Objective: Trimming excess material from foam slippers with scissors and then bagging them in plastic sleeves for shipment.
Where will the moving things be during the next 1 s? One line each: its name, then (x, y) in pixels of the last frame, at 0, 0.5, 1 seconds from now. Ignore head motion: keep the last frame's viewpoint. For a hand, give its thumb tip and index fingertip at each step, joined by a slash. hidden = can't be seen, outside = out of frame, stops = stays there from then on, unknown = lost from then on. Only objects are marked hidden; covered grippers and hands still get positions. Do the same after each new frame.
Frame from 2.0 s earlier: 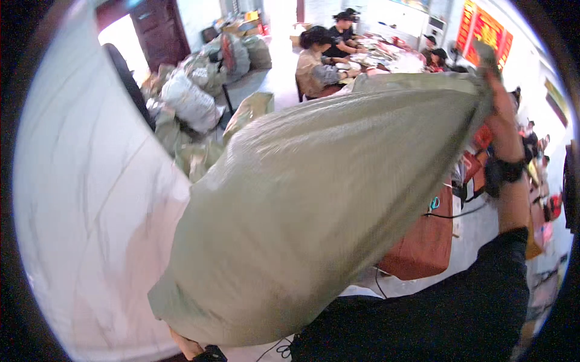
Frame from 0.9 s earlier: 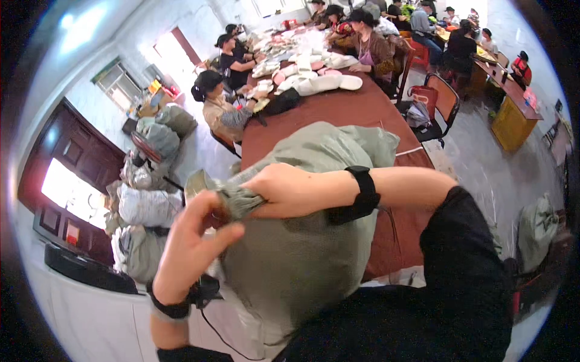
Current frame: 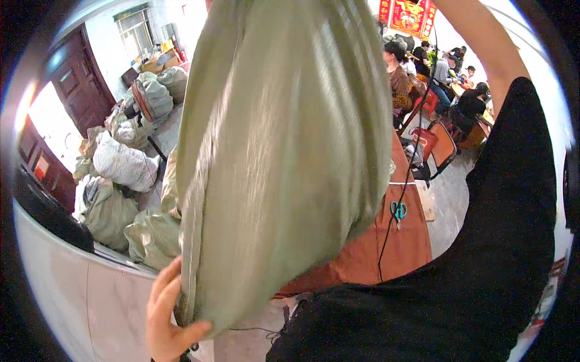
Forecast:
green woven sack: (276, 145) (310, 143) (315, 123)
left hand: (212, 317)/(184, 277) (191, 95)/(189, 94) outside
right hand: outside (402, 27)/(403, 24) (350, 63)/(341, 48)

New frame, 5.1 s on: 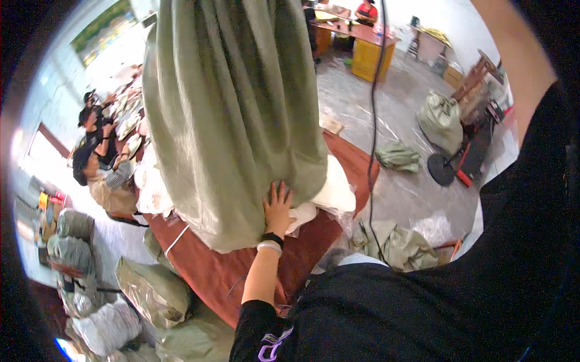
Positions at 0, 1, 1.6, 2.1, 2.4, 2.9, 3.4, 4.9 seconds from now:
green woven sack: hidden hidden (407, 234) hidden hidden hidden hidden (398, 218)
bagged pair of white slippers: (331, 195) (331, 195) (331, 195) (329, 194) (329, 198) (340, 181) (302, 109) hidden
left hand: (295, 219)/(293, 191) (320, 223)/(308, 206) (317, 225)/(298, 208) (326, 221)/(309, 212) (330, 221)/(321, 226) (351, 198)/(349, 210) (323, 143)/(310, 161) (325, 170)/(324, 183)

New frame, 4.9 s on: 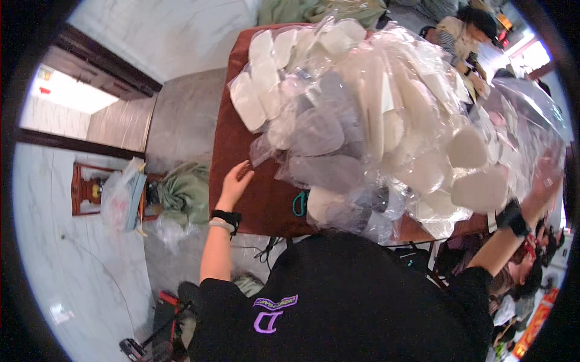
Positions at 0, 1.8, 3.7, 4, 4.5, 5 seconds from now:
stack of clear plastic bags: (263, 149) (242, 168) stops
clear plastic bag: (376, 213) (376, 213) (518, 105) (508, 107) (324, 130) (246, 165)
pair of gray slippers: (376, 215) (376, 215) (500, 103) (480, 132) (453, 166) (453, 166)
left hand: (252, 173)/(247, 160) (251, 213)/(239, 188) (280, 181)/(275, 161) (261, 176)/(253, 159) (211, 216)/(211, 160) (208, 202)/(207, 192)
right hand: (563, 176)/(561, 149) (408, 251)/(418, 241) (546, 88)/(542, 85) unknown

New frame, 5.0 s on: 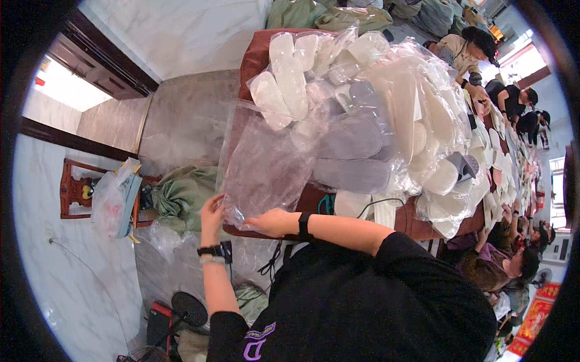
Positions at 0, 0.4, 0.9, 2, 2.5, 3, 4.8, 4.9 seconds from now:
stack of clear plastic bags: (265, 167) (267, 177) (259, 179) (259, 179) (259, 179) (251, 182) (267, 185) (266, 186)
clear plastic bag: (352, 156) (352, 156) (349, 152) (342, 107) (259, 177) hidden hidden hidden
pair of gray slippers: (352, 156) (352, 156) (348, 154) (423, 162) (407, 155) (407, 155) hidden hidden
pair of white slippers: (367, 206) (367, 206) (367, 206) (367, 206) (367, 206) (367, 206) (402, 188) (411, 172)
clear plastic bag: (367, 206) (367, 206) (367, 206) (367, 206) (367, 206) (367, 206) (402, 185) (418, 147)
left hand: (223, 207)/(221, 196) (226, 203)/(224, 187) (264, 241)/(261, 200) (265, 240)/(262, 203) (229, 236)/(216, 230) (227, 220)/(217, 220) (228, 218)/(230, 214) (229, 217)/(234, 213)
right hand: (266, 230)/(249, 223) (269, 243)/(250, 224) (382, 142)/(392, 137) (278, 170)/(263, 162) (236, 218)/(231, 213) (296, 198)/(290, 174) (430, 179)/(423, 172) (462, 115)/(454, 107)

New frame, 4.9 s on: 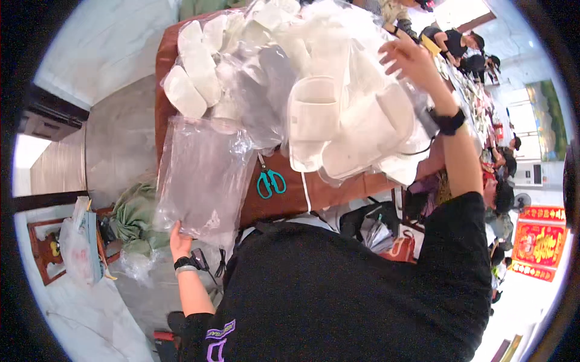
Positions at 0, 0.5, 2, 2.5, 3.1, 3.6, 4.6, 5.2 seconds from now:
pair of white slippers: (344, 127) (260, 166) (428, 75) hidden hidden hidden hidden hidden
clear plastic bag: (349, 100) (243, 47) hidden hidden hidden hidden hidden hidden
pair of gray slippers: (263, 86) (263, 86) (263, 86) (271, 97) (321, 29) (269, 182) stops
clear plastic bag: (260, 95) (260, 95) (260, 95) (266, 101) (316, 17) outside hidden hidden
pair of white slippers: (192, 77) (192, 77) (192, 77) (192, 77) (192, 77) (192, 77) (201, 73) (236, 65)
clear plastic bag: (192, 77) (192, 77) (192, 77) (192, 77) (192, 77) (192, 77) (196, 69) (238, 41)
left hand: (179, 221)/(183, 216) (173, 225)/(181, 217) (179, 231)/(176, 225) (184, 222)/(182, 217) (188, 220)/(185, 216) (184, 223)/(185, 217) (187, 235)/(191, 233) (189, 229)/(191, 226)
right hand: (393, 54)/(382, 49) (236, 53)/(215, 48) (453, 74)/(463, 55) (282, 143)/(272, 140) outside outside (178, 59)/(179, 54) outside

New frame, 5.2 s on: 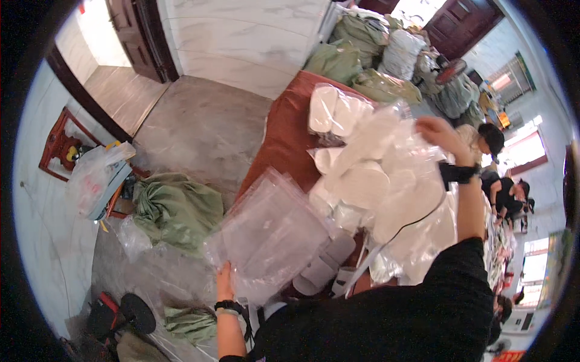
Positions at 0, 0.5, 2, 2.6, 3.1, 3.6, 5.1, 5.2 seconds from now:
stack of clear plastic bags: (267, 235) (261, 232) (252, 228) (245, 244) (256, 223) (245, 237) (247, 249) (249, 237)
pair of white slippers: (362, 167) (370, 237) (370, 237) (370, 237) (370, 237) (370, 237) hidden hidden
clear plastic bag: (376, 149) (416, 181) hidden hidden hidden hidden hidden hidden
clear plastic bag: hidden hidden (437, 193) (270, 217) (260, 223) hidden hidden hidden
pair of white slippers: hidden hidden (424, 205) (377, 200) (377, 200) (377, 200) hidden hidden
clear plastic bag: hidden hidden (329, 159) (329, 159) (329, 159) (319, 158) (263, 198) (265, 220)
left hand: (227, 263)/(227, 260) (227, 267)/(225, 260) (217, 256)/(219, 252) (221, 254)/(229, 250) (219, 272)/(226, 268) (207, 265)/(205, 264) (215, 257)/(222, 252) (216, 256)/(222, 251)
right hand: (421, 130)/(418, 128) (373, 213)/(365, 200) (469, 156)/(470, 154) (261, 256)/(258, 256) (242, 293)/(234, 295) (302, 182)/(313, 172) (266, 250)/(263, 245) (244, 259)/(244, 255)

